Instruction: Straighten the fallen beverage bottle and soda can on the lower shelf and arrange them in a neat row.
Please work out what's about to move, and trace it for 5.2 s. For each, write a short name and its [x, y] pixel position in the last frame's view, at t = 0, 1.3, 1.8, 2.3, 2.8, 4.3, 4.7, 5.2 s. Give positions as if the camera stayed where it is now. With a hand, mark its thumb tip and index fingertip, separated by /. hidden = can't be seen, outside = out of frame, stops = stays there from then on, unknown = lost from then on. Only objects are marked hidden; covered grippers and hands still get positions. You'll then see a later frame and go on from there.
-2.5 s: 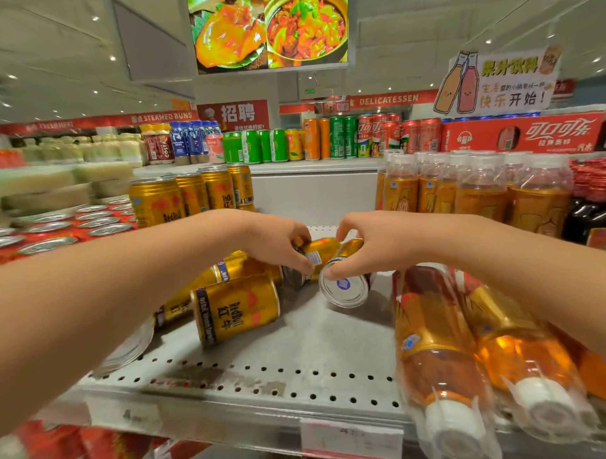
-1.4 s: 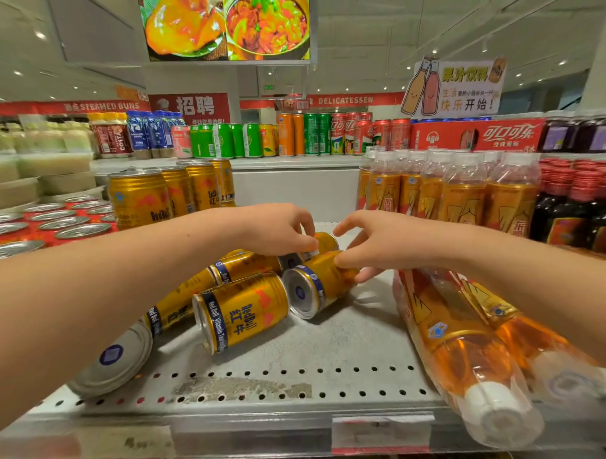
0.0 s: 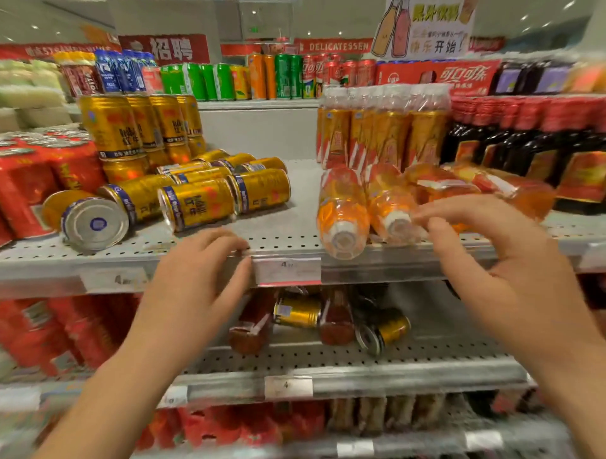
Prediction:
gold Red Bull can: [383, 331] [383, 331] [383, 334] [218, 369] [148, 354] [167, 332] stops
gold Red Bull can: [369, 295] [369, 295] [366, 292] [329, 311] [182, 352] [212, 324] stops
amber drink bottle with red label: hidden [183, 315] [183, 315] [183, 315] [183, 315] [168, 310] [168, 310] [162, 301]
left hand: [249, 263]/[248, 251] [393, 350]/[367, 312] [396, 353]/[373, 315] [233, 386]/[211, 354] [148, 373]/[139, 338] [152, 323]/[137, 313] [163, 319]/[149, 315] [161, 293]/[151, 277]
right hand: [432, 226]/[413, 221] [400, 308]/[399, 289] [366, 308]/[364, 286] [325, 326]/[330, 282] [154, 365]/[185, 321] [215, 293]/[227, 305] [208, 288]/[217, 290] [236, 291]/[235, 304]

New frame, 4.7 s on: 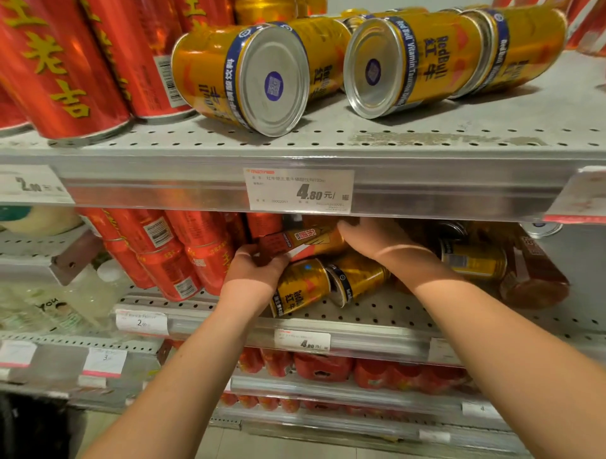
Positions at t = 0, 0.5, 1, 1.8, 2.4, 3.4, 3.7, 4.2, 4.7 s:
amber drink bottle with red label: [301, 241] [334, 227] [546, 309] outside outside stops
amber drink bottle with red label: [528, 265] [528, 265] [528, 265] [528, 265] [521, 250] outside outside outside outside
gold Red Bull can: [473, 259] [473, 259] [473, 259] [473, 259] [473, 259] [473, 259] [473, 259] [487, 263] [476, 265]
gold Red Bull can: [542, 228] [542, 228] [542, 228] [542, 228] [542, 228] [542, 228] [542, 228] [533, 219] [518, 216]
left hand: [287, 250]/[265, 244] [307, 219]/[289, 196] [552, 327]/[502, 283] outside [573, 285]/[498, 243] outside outside [500, 285]/[491, 231] [476, 279]/[474, 231]
right hand: [337, 217]/[342, 221] [390, 224]/[395, 242] outside outside outside outside outside [538, 225]/[542, 180] [530, 224]/[530, 195]

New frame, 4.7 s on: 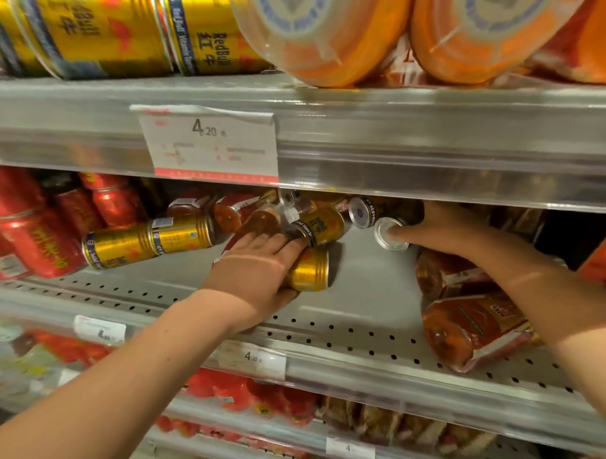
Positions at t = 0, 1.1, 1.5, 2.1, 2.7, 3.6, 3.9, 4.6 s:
gold Red Bull can: [301, 268] [125, 260] [124, 263] [117, 264] stops
gold Red Bull can: [396, 230] [200, 254] [202, 266] stops
amber drink bottle with red label: [251, 233] hidden hidden [251, 228] [307, 272] [363, 254] stops
gold Red Bull can: [320, 225] [320, 225] [320, 225] [311, 229] [377, 215] [398, 213] [404, 218] [374, 228]
amber drink bottle with red label: hidden hidden hidden hidden [311, 206] [333, 197] [330, 200] [282, 299]
left hand: [302, 284]/[307, 233] [124, 290]/[126, 246] [122, 288]/[122, 248] [265, 278]/[247, 234] [312, 314]/[301, 252] [329, 220]/[319, 187] [334, 222]/[313, 201] [280, 341]/[266, 277]
right hand: [384, 234]/[399, 207] [151, 263]/[192, 217] [152, 273]/[196, 226] [283, 244]/[295, 203] [357, 220]/[376, 191] [378, 222]/[413, 175] [382, 227]/[419, 181] [359, 239]/[385, 193]

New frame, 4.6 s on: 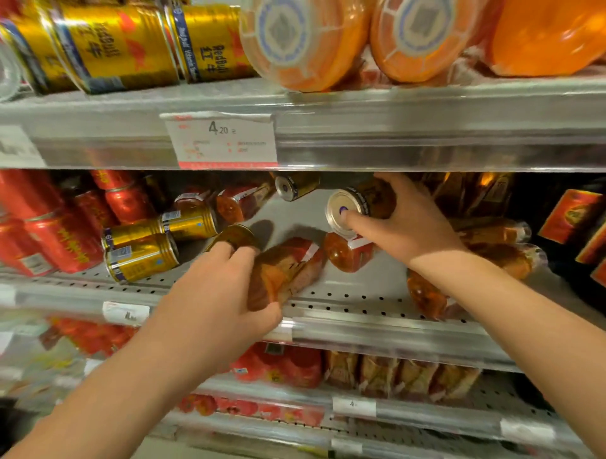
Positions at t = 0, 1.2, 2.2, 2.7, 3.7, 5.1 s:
gold Red Bull can: [360, 206] [186, 218] [218, 265] stops
amber drink bottle with red label: [284, 272] hidden [330, 279] stops
gold Red Bull can: [297, 185] [297, 185] [297, 185] [297, 185] [300, 182] [249, 217]
gold Red Bull can: hidden hidden hidden hidden [368, 192] [284, 244]
left hand: [286, 300]/[270, 252] [150, 267]/[155, 245] [177, 243]/[186, 224] [222, 192]/[222, 184] [302, 192]/[297, 189] [245, 224]/[245, 199]
right hand: [346, 214]/[367, 174] [150, 232]/[174, 182] [171, 273]/[199, 211] [258, 207]/[269, 188] [343, 196]/[358, 171] [249, 248]/[282, 224]

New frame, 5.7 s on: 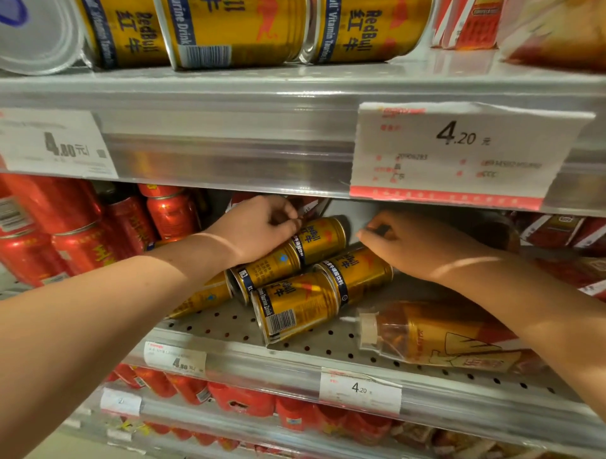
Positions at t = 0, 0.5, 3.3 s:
amber drink bottle with red label: [308, 206] [308, 206] outside
amber drink bottle with red label: [245, 201] [250, 194] [471, 238]
left hand: [300, 222]/[300, 221] [275, 204]/[270, 193] [474, 245]/[461, 224]
right hand: [356, 229]/[366, 235] [339, 203]/[347, 191] [599, 231]/outside

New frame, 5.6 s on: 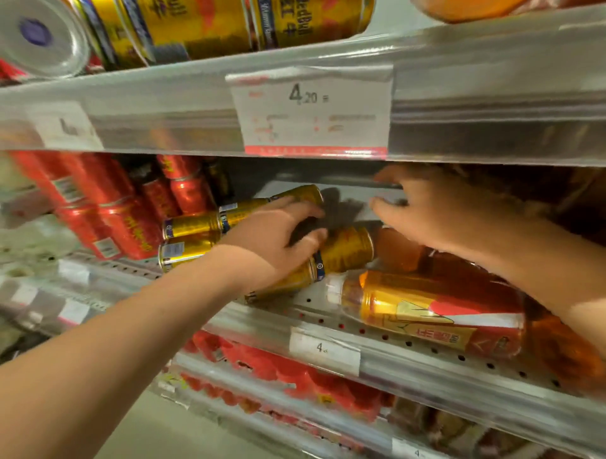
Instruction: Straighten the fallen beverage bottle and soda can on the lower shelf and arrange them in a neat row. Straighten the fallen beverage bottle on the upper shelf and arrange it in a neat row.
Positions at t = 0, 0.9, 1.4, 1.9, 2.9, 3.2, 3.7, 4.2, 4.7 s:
gold Red Bull can: [187, 251] [162, 246] hidden hidden [192, 253] [192, 253] [192, 253] [192, 253] hidden
gold Red Bull can: [343, 251] [320, 246] [304, 243] [315, 246] [308, 235] [308, 235] [308, 235] hidden hidden
left hand: [325, 232]/[324, 211] [256, 226]/[264, 211] [242, 229]/[245, 219] [248, 225]/[249, 215] [229, 284]/[218, 283] [231, 338]/[231, 304] [226, 344]/[240, 307] unknown
right hand: [372, 192]/[379, 180] [307, 229]/[309, 215] [291, 234]/[293, 228] [300, 233]/[300, 228] [324, 274]/[324, 263] [291, 337]/[298, 303] [346, 405]/[347, 352] unknown

